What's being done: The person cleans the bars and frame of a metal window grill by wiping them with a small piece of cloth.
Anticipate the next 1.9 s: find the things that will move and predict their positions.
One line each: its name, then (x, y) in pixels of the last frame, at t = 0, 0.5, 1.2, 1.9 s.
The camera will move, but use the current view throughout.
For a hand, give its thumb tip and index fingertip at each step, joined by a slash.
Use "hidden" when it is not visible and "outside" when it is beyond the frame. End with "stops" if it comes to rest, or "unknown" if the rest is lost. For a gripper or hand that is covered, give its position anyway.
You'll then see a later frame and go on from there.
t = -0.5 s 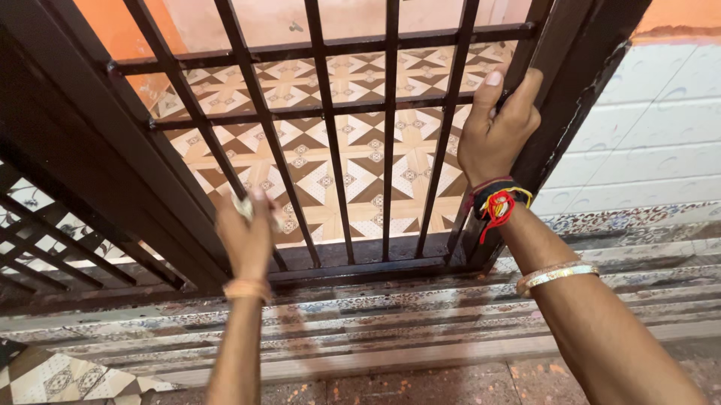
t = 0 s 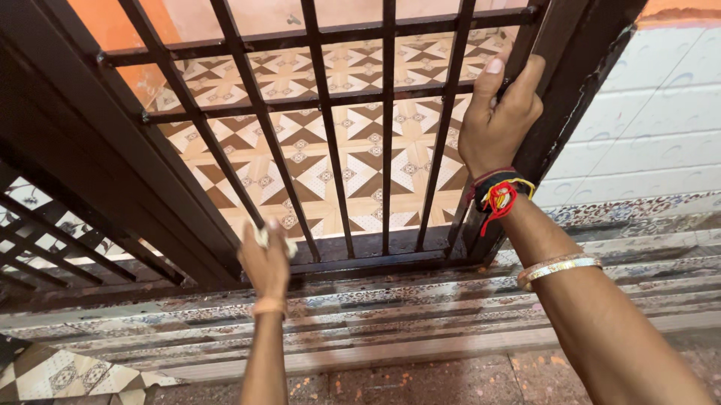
small off-white cloth: (268, 239) (271, 278) (307, 232) (300, 206)
left hand: (272, 215)/(277, 232) (278, 264)/(272, 256) (314, 212)/(314, 224) (330, 191)/(293, 174)

